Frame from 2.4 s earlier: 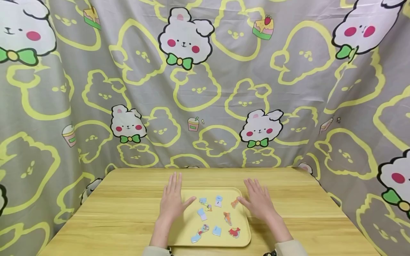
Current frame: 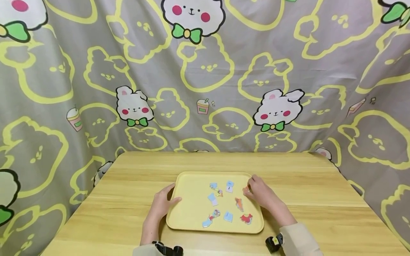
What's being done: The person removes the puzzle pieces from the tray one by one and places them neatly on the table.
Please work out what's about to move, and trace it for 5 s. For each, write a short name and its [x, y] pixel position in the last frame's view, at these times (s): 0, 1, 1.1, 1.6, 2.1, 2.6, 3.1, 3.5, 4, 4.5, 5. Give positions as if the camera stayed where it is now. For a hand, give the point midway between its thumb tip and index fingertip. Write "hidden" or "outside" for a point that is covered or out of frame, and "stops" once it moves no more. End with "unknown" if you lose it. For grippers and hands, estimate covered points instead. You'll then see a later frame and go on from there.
small orange puzzle piece: [246, 191] [243, 186] [242, 185] [242, 181] [247, 182] [253, 182] [261, 183] [265, 184] [264, 188] [265, 191] [265, 191]
right hand: [248, 191] [243, 187] [243, 187] [243, 183] [247, 183] [253, 184] [262, 185] [266, 186] [266, 190] stops

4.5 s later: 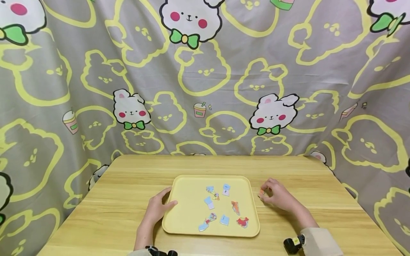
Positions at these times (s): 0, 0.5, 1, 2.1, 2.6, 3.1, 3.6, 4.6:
right hand: [262, 195] [261, 196] [261, 195] [248, 197] [238, 204] [235, 210] [236, 212] [236, 203]

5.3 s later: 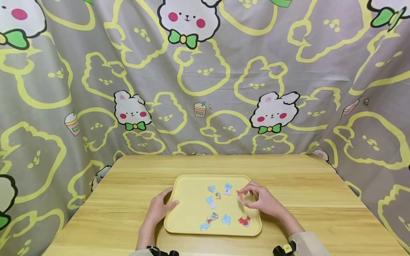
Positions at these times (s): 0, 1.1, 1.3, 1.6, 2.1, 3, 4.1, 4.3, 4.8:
long orange and gray puzzle piece: [241, 196] [262, 192] [266, 191] [269, 192] stops
right hand: [241, 200] [262, 194] [265, 194] [270, 194] [274, 194] [274, 197] [273, 195] [270, 196] [257, 203]

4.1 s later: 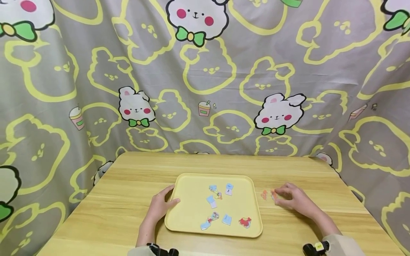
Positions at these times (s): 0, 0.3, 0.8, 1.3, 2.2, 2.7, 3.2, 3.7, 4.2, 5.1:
red puzzle piece: [245, 223] [245, 223] [245, 223] [245, 223] [245, 222] [245, 222] [244, 216] [247, 209] [249, 208] [261, 202]
right hand: [276, 197] [273, 198] [259, 204] [249, 215] [245, 226] [244, 226] [245, 220] [248, 213] [250, 211] [261, 206]

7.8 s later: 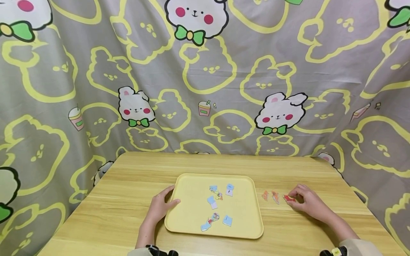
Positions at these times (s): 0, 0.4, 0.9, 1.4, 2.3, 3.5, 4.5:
right hand: [290, 202] [289, 202] [289, 201] [279, 201] [247, 212] [228, 223] [228, 220]

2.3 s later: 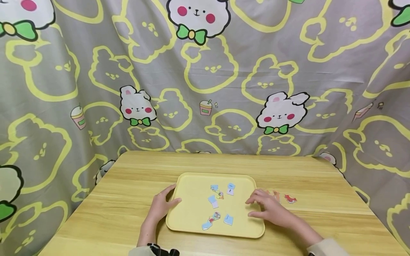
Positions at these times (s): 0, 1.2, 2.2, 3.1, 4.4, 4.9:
light blue square puzzle piece: [229, 220] [228, 220] [229, 216] [234, 211] [263, 200] [275, 198]
right hand: [248, 212] [229, 223] [229, 220] [234, 214] [265, 203] [277, 201]

